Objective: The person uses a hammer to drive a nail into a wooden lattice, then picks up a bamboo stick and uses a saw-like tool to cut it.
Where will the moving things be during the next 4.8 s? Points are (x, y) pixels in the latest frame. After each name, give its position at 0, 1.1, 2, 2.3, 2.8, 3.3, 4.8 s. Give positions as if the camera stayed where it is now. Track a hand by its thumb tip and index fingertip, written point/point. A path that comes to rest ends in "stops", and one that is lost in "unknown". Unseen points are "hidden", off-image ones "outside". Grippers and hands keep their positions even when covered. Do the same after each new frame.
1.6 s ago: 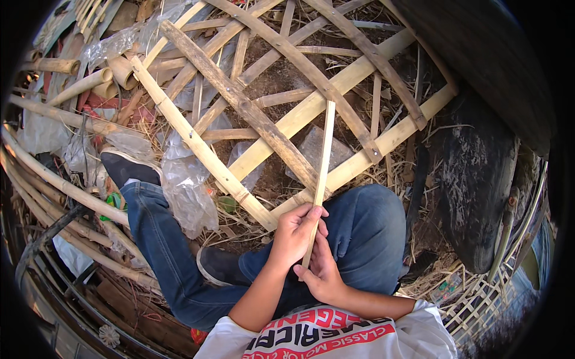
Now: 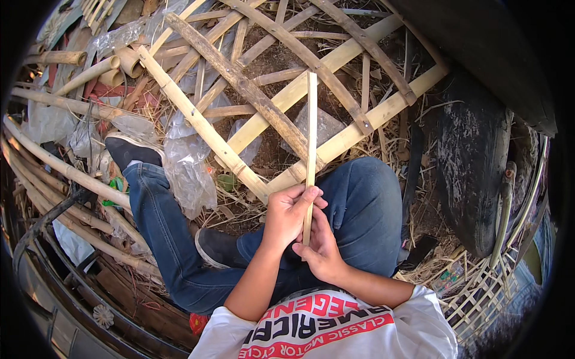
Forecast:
thin bamboo stick: (312, 159) (366, 281) (275, 255) (268, 225) (273, 202) (244, 196) (270, 196)
black-handled hand saw: (411, 180) (411, 180) (445, 219) (476, 188) (491, 167) (488, 159) (500, 134)
left hand: (314, 187)/(319, 194) (341, 309)/(337, 298) (277, 292)/(278, 277) (272, 270)/(274, 258) (276, 242)/(282, 234) (252, 224)/(260, 221) (273, 226)/(279, 217)
right hand: (294, 249)/(306, 204) (461, 250)/(467, 247) (448, 257)/(465, 238) (494, 224)/(500, 210) (510, 200)/(516, 187) (512, 192)/(516, 171) (541, 165)/(547, 157)

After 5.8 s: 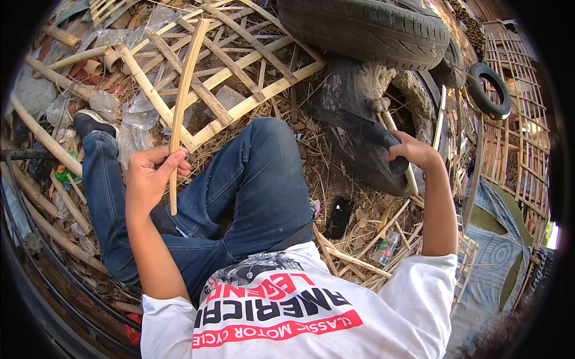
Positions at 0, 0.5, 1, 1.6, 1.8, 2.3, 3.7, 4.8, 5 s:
thin bamboo stick: (181, 109) (169, 118) (197, 126) (273, 139) (313, 141) (350, 144) (363, 125) (359, 128) (359, 126)
black-handled hand saw: (361, 127) (357, 125) (397, 120) (404, 151) (419, 156) (409, 153) (364, 134) stops
left hand: (180, 152)/(185, 151) (171, 159)/(175, 159) (191, 163)/(194, 165) (253, 166)/(250, 167) (286, 164)/(275, 163) (346, 151)/(337, 147) (361, 128)/(353, 123) (340, 128)/(338, 126) (340, 127)/(339, 126)
right hand: (389, 156)/(383, 136) (386, 157)/(382, 137) (415, 185)/(422, 161) (415, 199)/(423, 181) (421, 205)/(431, 189) (381, 223)/(392, 214) (355, 194)/(365, 181) (356, 186)/(356, 188) (357, 185)/(357, 186)

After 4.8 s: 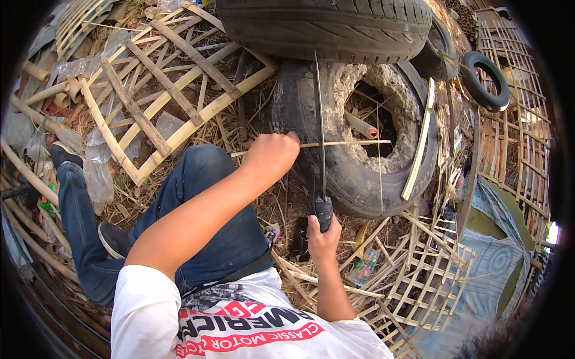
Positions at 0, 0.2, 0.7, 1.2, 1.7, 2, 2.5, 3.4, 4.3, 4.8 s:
black-handled hand saw: (322, 151) (322, 149) (319, 149) (317, 147) (321, 146) (322, 145) (320, 145) (318, 143) (322, 141) (321, 139)
right hand: (308, 215)/(313, 214) (309, 214)/(313, 212) (304, 212)/(308, 211) (304, 211)/(306, 210) (308, 210)/(308, 210) (310, 207)/(312, 206) (306, 205)/(313, 203) (307, 201)/(310, 201) (310, 199)/(314, 197) (310, 199)/(313, 197)

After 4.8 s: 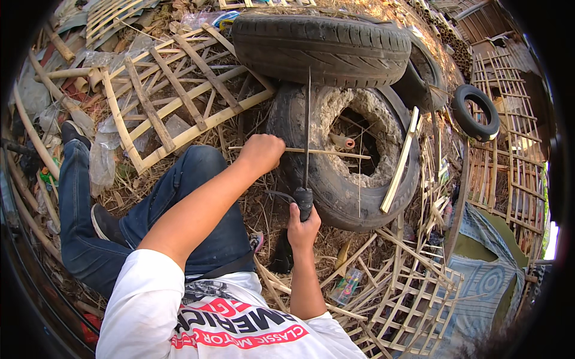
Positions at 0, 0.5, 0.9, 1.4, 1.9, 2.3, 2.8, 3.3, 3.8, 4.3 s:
black-handled hand saw: (306, 151) (308, 147) (305, 149) (306, 150) (306, 149) (306, 147) (306, 149) (307, 147) (306, 147) (317, 157)

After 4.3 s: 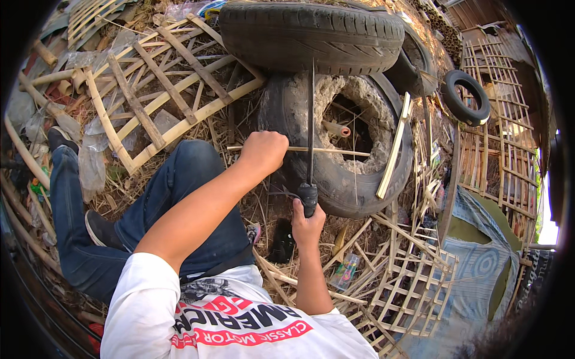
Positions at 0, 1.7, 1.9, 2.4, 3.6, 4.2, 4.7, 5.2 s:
black-handled hand saw: (311, 145) (303, 144) (303, 144) (311, 142) (310, 152) (325, 143) (315, 149) (308, 149)
left hand: (272, 154)/(271, 152) (262, 149)/(259, 151) (262, 149)/(258, 150) (267, 151)/(262, 152) (265, 151)/(264, 153) (296, 152)/(276, 149) (287, 164)/(265, 156) (275, 172)/(261, 156)
right hand: (292, 199)/(296, 201) (288, 198)/(291, 199) (289, 198)/(291, 199) (298, 200)/(299, 207) (295, 206)/(297, 209) (311, 204)/(309, 210) (304, 207)/(306, 219) (297, 204)/(297, 213)

